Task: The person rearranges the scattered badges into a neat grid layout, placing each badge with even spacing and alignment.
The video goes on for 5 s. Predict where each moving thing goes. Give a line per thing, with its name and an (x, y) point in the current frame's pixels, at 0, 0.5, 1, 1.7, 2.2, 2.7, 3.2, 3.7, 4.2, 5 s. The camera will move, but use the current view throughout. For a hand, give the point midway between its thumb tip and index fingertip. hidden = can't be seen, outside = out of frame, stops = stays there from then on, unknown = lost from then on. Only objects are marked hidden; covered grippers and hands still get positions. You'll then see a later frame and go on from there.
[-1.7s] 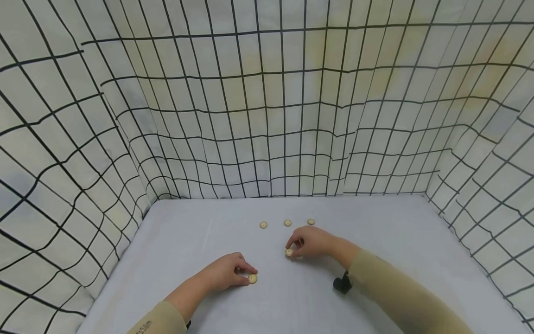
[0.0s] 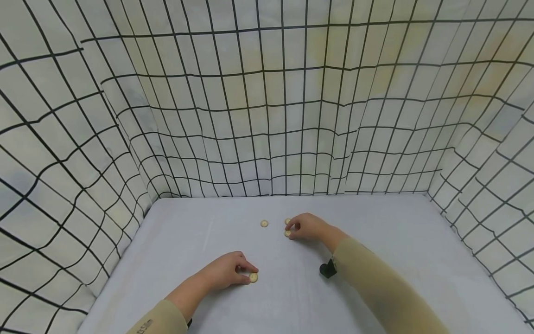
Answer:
round cream badge: (254, 277) (254, 277) (254, 277) (254, 277) (254, 277) (254, 277) (254, 279) (254, 278) (253, 277) (259, 256)
left hand: (244, 276) (245, 276) (245, 276) (245, 276) (246, 277) (246, 278) (246, 279) (246, 279) (245, 278) (249, 256)
right hand: (277, 233) (283, 229) (297, 230) (304, 233) stops

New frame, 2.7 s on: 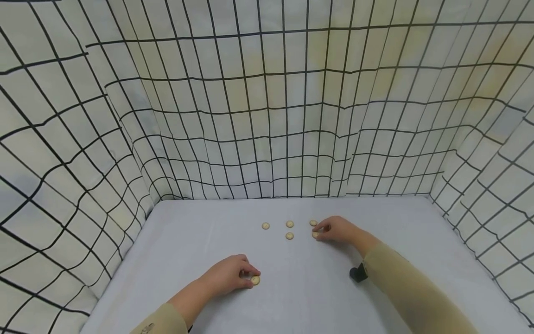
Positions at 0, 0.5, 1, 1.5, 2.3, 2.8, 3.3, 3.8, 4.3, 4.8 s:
round cream badge: (255, 279) (255, 281) (256, 281) (254, 279) (260, 259) (262, 247) (260, 241) stops
left hand: (247, 280) (247, 281) (247, 281) (246, 280) (250, 258) (253, 248) (251, 240) stops

